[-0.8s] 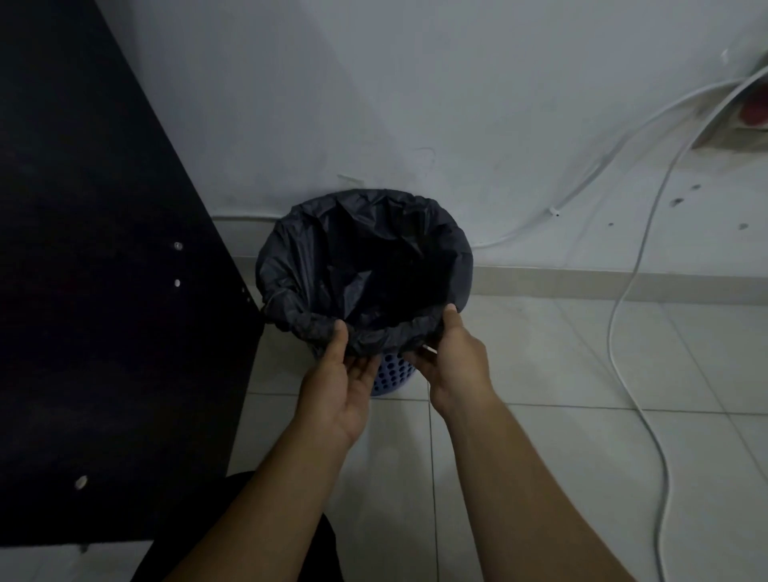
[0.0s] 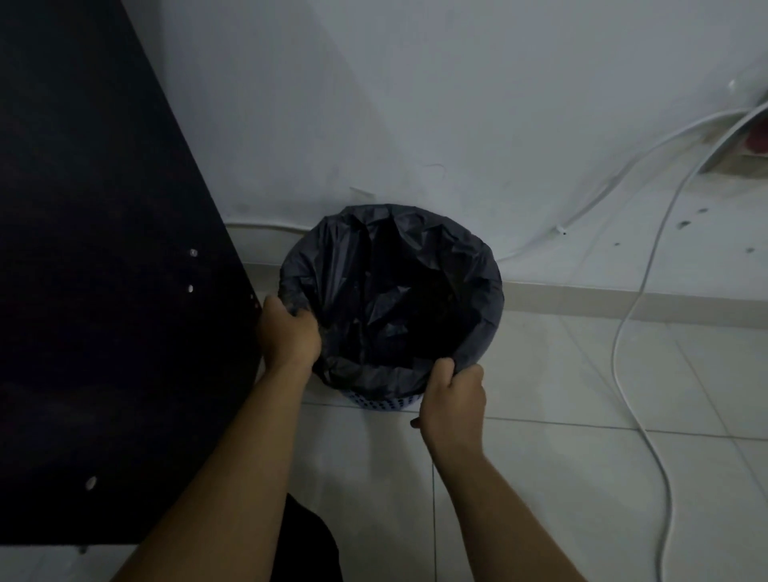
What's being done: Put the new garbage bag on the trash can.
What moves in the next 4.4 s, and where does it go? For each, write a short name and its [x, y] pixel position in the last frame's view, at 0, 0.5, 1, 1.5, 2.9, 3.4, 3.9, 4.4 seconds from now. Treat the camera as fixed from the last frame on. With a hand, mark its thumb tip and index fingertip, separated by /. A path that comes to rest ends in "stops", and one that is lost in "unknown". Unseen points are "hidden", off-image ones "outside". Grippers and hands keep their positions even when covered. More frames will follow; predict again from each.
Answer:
black garbage bag: [391, 300] [386, 310] [423, 322] [419, 322] [413, 323] [418, 325] [408, 318] [386, 292]
blue perforated plastic trash can: [390, 314] [386, 314] [422, 328] [414, 327] [408, 329] [410, 327] [403, 323] [385, 309]
left hand: [296, 307]/[296, 307] [289, 311]/[292, 290] [313, 303]/[318, 281] [304, 312]/[307, 281] [300, 315]/[301, 284] [301, 318]/[302, 285] [297, 318]/[293, 285] [292, 288]/[301, 276]
right hand: [444, 357]/[441, 375] [460, 354]/[480, 352] [346, 344]/[357, 343] [346, 326]/[351, 327] [342, 330]/[362, 317] [353, 351]/[372, 329] [325, 316]/[325, 323] [377, 332]/[403, 346]

